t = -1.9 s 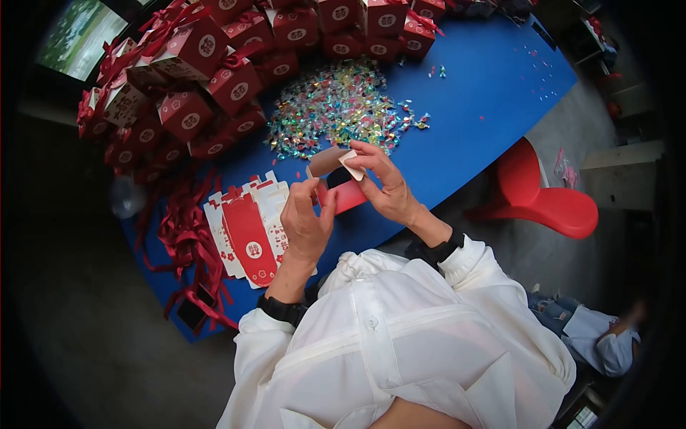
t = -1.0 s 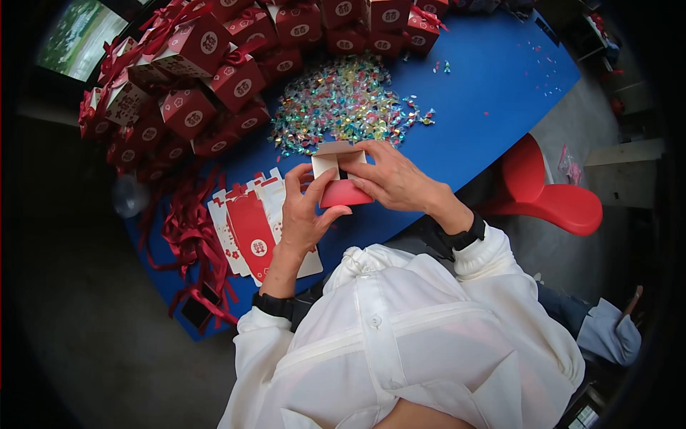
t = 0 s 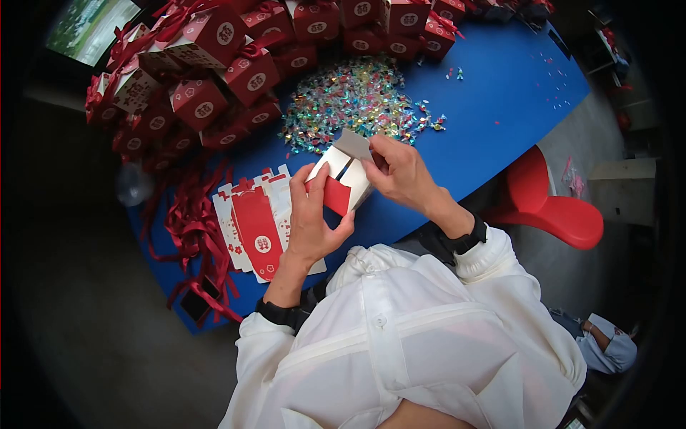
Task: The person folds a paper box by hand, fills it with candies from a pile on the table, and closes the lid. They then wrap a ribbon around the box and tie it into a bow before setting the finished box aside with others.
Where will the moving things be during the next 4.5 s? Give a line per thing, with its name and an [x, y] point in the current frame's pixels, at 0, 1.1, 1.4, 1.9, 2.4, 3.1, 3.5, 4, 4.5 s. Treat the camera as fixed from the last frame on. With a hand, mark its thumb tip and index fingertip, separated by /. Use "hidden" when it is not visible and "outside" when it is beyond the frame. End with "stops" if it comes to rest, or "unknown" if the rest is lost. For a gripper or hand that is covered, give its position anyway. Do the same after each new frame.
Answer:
red and white paper gift box: [342, 177] [334, 189] [335, 189] [323, 175] [358, 190] [337, 199] [331, 195] [331, 191] [334, 196]
left hand: [350, 214]/[329, 165] [339, 219]/[324, 161] [343, 214]/[327, 158] [279, 190]/[304, 172] [350, 228]/[312, 175] [350, 227]/[315, 175] [346, 223]/[314, 175] [347, 228]/[311, 170] [343, 236]/[312, 168]
right hand: [367, 163]/[360, 146] [340, 186]/[331, 145] [335, 193]/[331, 146] [376, 187]/[359, 146] [373, 166]/[365, 154] [357, 147]/[343, 151] [385, 156]/[387, 129] [403, 166]/[403, 146] [401, 161]/[404, 152]

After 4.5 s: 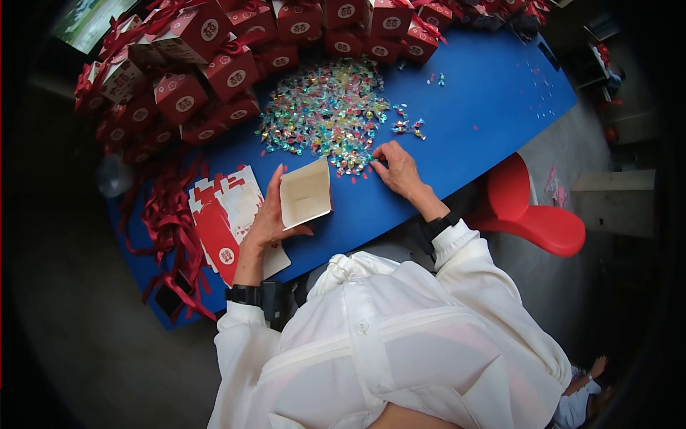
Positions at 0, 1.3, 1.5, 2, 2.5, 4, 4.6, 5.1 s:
teal wrapped candy: hidden [303, 201] [298, 190] [300, 189] [302, 189] [305, 185] [313, 181] [315, 182]
left hand: [313, 235]/[285, 166] [317, 228]/[294, 175] [318, 227]/[294, 176] [320, 226]/[295, 173] [324, 228]/[294, 171] [323, 223]/[295, 177] stops
right hand: [376, 163]/[379, 154] [345, 161]/[352, 152] [353, 168]/[358, 156] [347, 156]/[350, 145] [337, 162]/[335, 160] [350, 155]/[353, 150] [366, 154]/[366, 144] [346, 163]/[346, 153]

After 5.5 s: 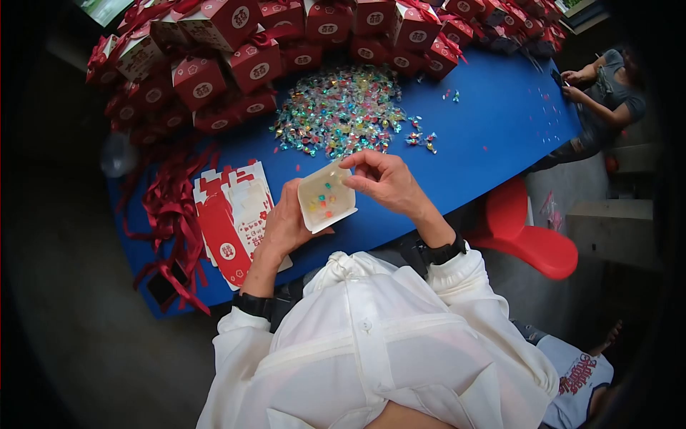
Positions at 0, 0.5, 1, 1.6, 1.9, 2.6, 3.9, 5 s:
right hand: [349, 178]/[348, 171] [361, 172]/[362, 162] [368, 162]/[373, 155] [352, 175]/[352, 170] [377, 160]/[384, 143] [399, 150]/[399, 140] [362, 169]/[368, 153] [364, 158]/[365, 159]

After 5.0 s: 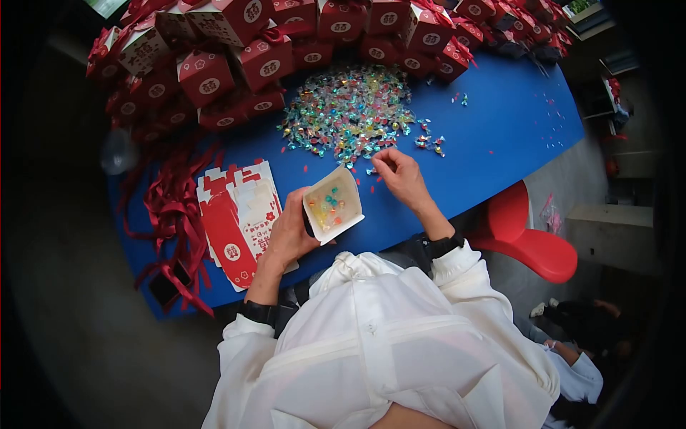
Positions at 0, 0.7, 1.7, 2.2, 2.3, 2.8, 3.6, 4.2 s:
right hand: [375, 161]/[375, 161] [354, 178]/[349, 173] [395, 151]/[391, 156] [373, 162]/[376, 153] [376, 164]/[378, 156] [359, 164]/[358, 156] [360, 159]/[361, 146] [388, 158]/[388, 150]

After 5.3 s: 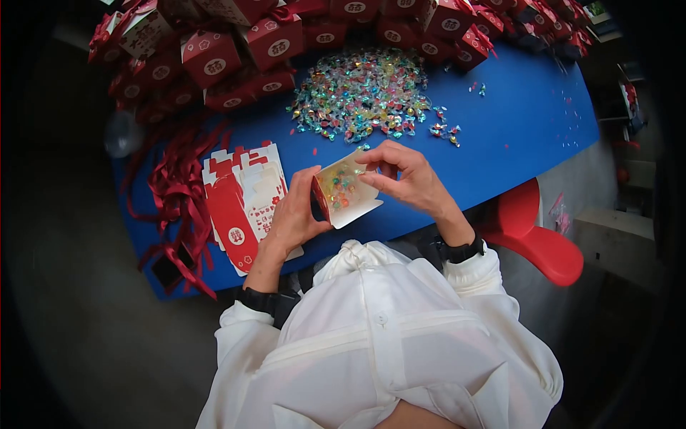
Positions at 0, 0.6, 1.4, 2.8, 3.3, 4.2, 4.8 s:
red and white paper gift box: [345, 190] [334, 193] [335, 194] [329, 196] [332, 194] [331, 185] [332, 184]
green wrapped candy: hidden hidden hidden [353, 153] [347, 202] [350, 196] [350, 196]
left hand: [333, 222]/[322, 168] [330, 221]/[312, 173] [331, 221]/[314, 172] [328, 225]/[311, 177] [329, 223]/[309, 175] [338, 221]/[309, 171] [337, 221]/[310, 170]
right hand: [375, 161]/[370, 153] [375, 150]/[373, 145] [373, 143]/[374, 138] [357, 155]/[350, 148] [367, 144]/[371, 140] [389, 144]/[393, 132] [381, 141]/[391, 140]

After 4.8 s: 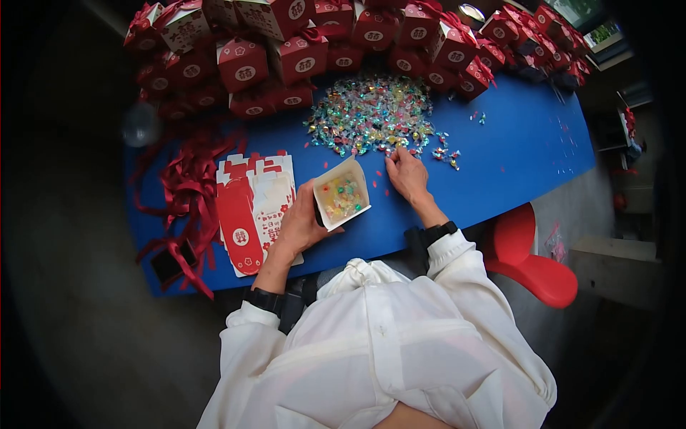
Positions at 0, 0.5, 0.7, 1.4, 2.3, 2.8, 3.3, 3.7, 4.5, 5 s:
red satin ribbon: hidden hidden hidden hidden hidden hidden hidden hidden [169, 189] [247, 195]
left hand: [342, 230]/[322, 179] [344, 235]/[317, 172] [345, 234]/[316, 176] [338, 217]/[323, 191] [333, 193]/[325, 157] [336, 190]/[330, 156] [339, 192]/[338, 159] [307, 192]/[297, 161] [173, 185]/[178, 179] [240, 191]/[246, 184]
right hand: [388, 161]/[396, 160] [368, 200]/[372, 193] [362, 200]/[366, 175] [365, 204]/[365, 179] [359, 190]/[354, 153] [349, 189]/[343, 169] [349, 181]/[344, 156] [358, 178]/[363, 148] [398, 182]/[403, 157] [305, 199]/[290, 212]

